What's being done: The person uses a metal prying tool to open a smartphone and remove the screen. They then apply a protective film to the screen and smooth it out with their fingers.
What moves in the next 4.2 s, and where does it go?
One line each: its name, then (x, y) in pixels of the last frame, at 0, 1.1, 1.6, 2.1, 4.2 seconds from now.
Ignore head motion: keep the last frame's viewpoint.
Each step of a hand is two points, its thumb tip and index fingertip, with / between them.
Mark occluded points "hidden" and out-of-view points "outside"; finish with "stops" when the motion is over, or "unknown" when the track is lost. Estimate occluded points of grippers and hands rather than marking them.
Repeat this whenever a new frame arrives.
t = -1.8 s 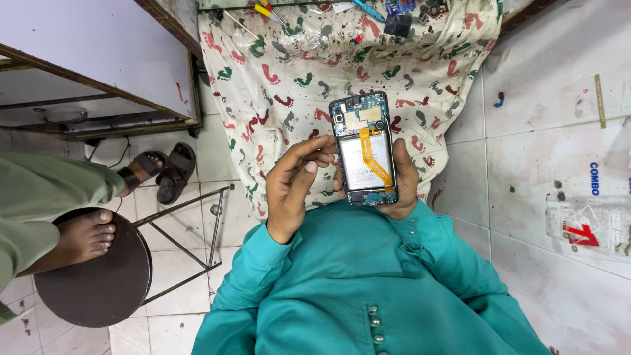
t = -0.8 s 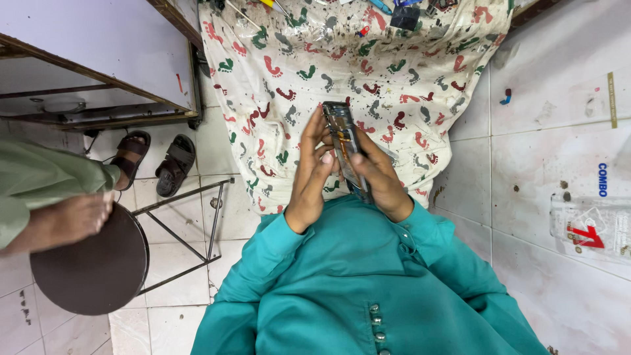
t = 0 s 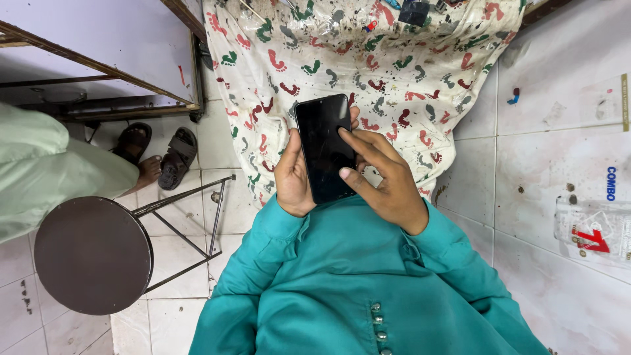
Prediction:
black smartphone with open back: (327, 148) (303, 138) (316, 133) (315, 130) (301, 139)
left hand: (292, 128)/(338, 107) (272, 118)/(312, 99) (284, 109)/(326, 93) (284, 115)/(320, 88) (274, 122)/(304, 98)
right hand: (342, 173)/(342, 132) (372, 154)/(371, 146) (357, 123)/(351, 107) (348, 88)/(337, 73) unknown

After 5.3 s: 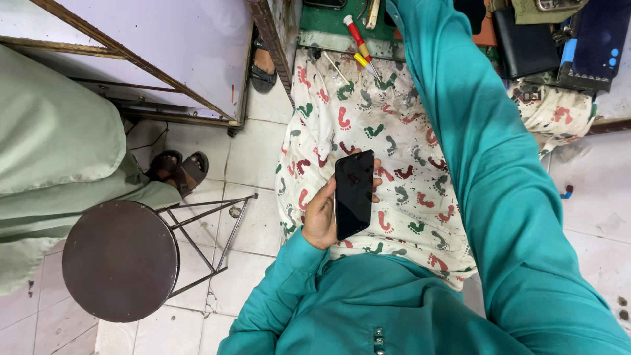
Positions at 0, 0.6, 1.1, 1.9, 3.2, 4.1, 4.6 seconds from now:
black smartphone with open back: (354, 194) (358, 195) (354, 195) (384, 224) (416, 322) (411, 324) (414, 327)
long metal prying tool: hidden hidden (376, 12) (499, 236) (534, 338) outside (539, 339)
left hand: (332, 176)/(361, 157) (337, 177)/(369, 159) (330, 174)/(363, 155) (361, 195)/(394, 172) (397, 287)/(445, 285) (386, 289)/(432, 286) (389, 294)/(436, 294)

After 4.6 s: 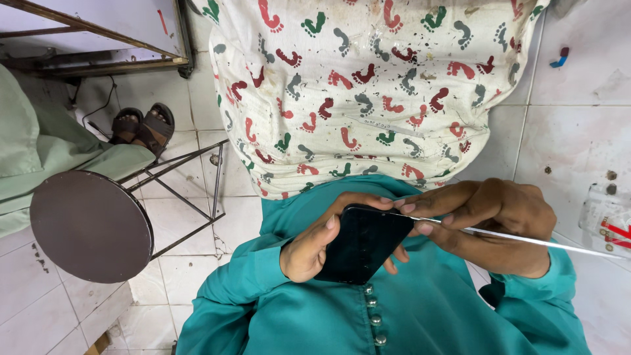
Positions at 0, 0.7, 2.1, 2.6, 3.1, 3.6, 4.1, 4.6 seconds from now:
black smartphone with open back: (362, 245) (365, 228) (370, 229) stops
long metal prying tool: (498, 235) (488, 206) (485, 264) (479, 271) (487, 254) (480, 284) (485, 260) (481, 263)
left hand: (330, 216)/(388, 206) (384, 229)/(356, 185) (401, 237)/(363, 207) (396, 237)/(359, 211) (395, 239)/(358, 210) (396, 242)/(357, 216) (396, 239)/(360, 212) (406, 245)/(350, 195)
right hand: (425, 227)/(457, 221) (414, 206)/(441, 204) (414, 232)/(439, 233) (407, 241)/(431, 246) (420, 241)/(431, 232) (408, 245)/(434, 253) (420, 243)/(431, 236) (408, 236)/(435, 231)

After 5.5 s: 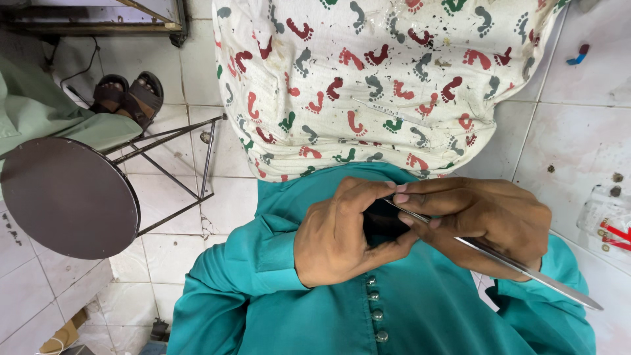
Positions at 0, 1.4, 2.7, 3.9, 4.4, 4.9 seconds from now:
black smartphone with open back: (383, 223) (387, 227) (369, 226) (394, 229) (391, 237) (379, 237)
long metal prying tool: (485, 250) (477, 269) (490, 218) (511, 253) (512, 258) (502, 254)
left hand: (417, 231)/(383, 182) (411, 237)/(390, 193) (363, 175)/(405, 167) (385, 221)/(423, 186) (383, 216)/(418, 189) (367, 196)/(420, 182)
right hand: (405, 223)/(444, 222) (395, 219)/(436, 231) (408, 201)/(432, 204) (415, 237)/(466, 231) (408, 239)/(463, 231) (405, 232)/(462, 228)

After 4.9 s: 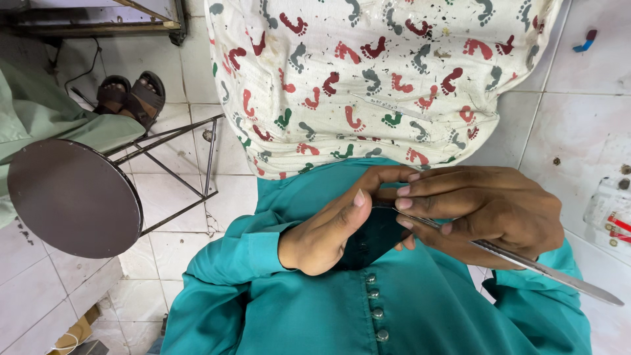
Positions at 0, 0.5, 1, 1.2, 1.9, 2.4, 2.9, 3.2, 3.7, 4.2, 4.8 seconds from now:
black smartphone with open back: (373, 235) (364, 215) (329, 172) (327, 174) (324, 185) (325, 170) (316, 184) (316, 202) (313, 205) (312, 214) (312, 212)
long metal prying tool: (498, 251) (504, 232) (463, 224) (459, 227) (462, 237) (469, 221) (442, 255) (444, 257) (446, 260) (454, 263) (455, 255)
left hand: (359, 193)/(416, 178) (338, 156)/(408, 156) (244, 156)/(323, 108) (244, 173)/(315, 118) (237, 205)/(302, 135) (231, 172)/(294, 109) (222, 182)/(295, 137) (213, 216)/(294, 167) (212, 223)/(287, 180) (207, 230)/(287, 197) (207, 226)/(285, 195)
right hand: (399, 229)/(456, 224) (421, 207)/(462, 203) (396, 200)/(435, 197) (395, 199)/(434, 197) (396, 207)/(437, 207) (398, 192)/(440, 191) (380, 203)/(427, 222) (381, 214)/(430, 231) (380, 217)/(428, 234) (379, 223)/(433, 237) (379, 222)/(431, 229)

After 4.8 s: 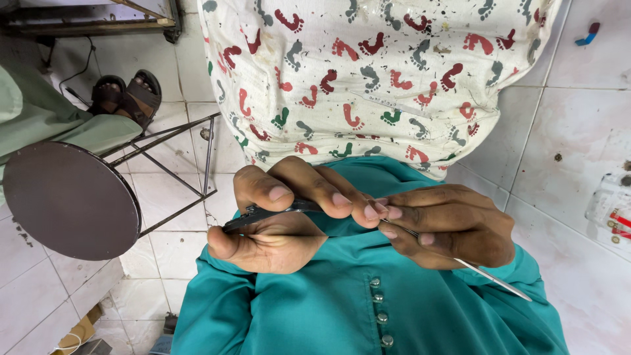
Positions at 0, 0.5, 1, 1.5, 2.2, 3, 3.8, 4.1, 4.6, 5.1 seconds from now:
black smartphone with open back: (311, 217) (316, 210) (308, 210) (311, 198) (289, 144) (303, 128) (325, 105) (334, 117) (340, 118) (340, 116)
long metal prying tool: (456, 259) (455, 265) (462, 299) (464, 257) (453, 137) (380, 71) stops
left hand: (203, 233)/(283, 201) (221, 223)/(294, 192) (224, 242)/(303, 202) (231, 217)/(313, 182) (195, 144)/(245, 88) (220, 115)/(273, 64) (244, 85)/(319, 36) (272, 95)/(352, 57) (310, 116)/(366, 69) (314, 104)/(365, 69)
right hand: (379, 224)/(432, 231) (375, 218)/(420, 222) (372, 213)/(414, 229) (381, 202)/(428, 210) (388, 122)/(405, 107) (365, 152)/(355, 127) (345, 169)/(355, 149) (359, 129)/(384, 122) (352, 120)/(362, 124) (357, 121)/(362, 118)

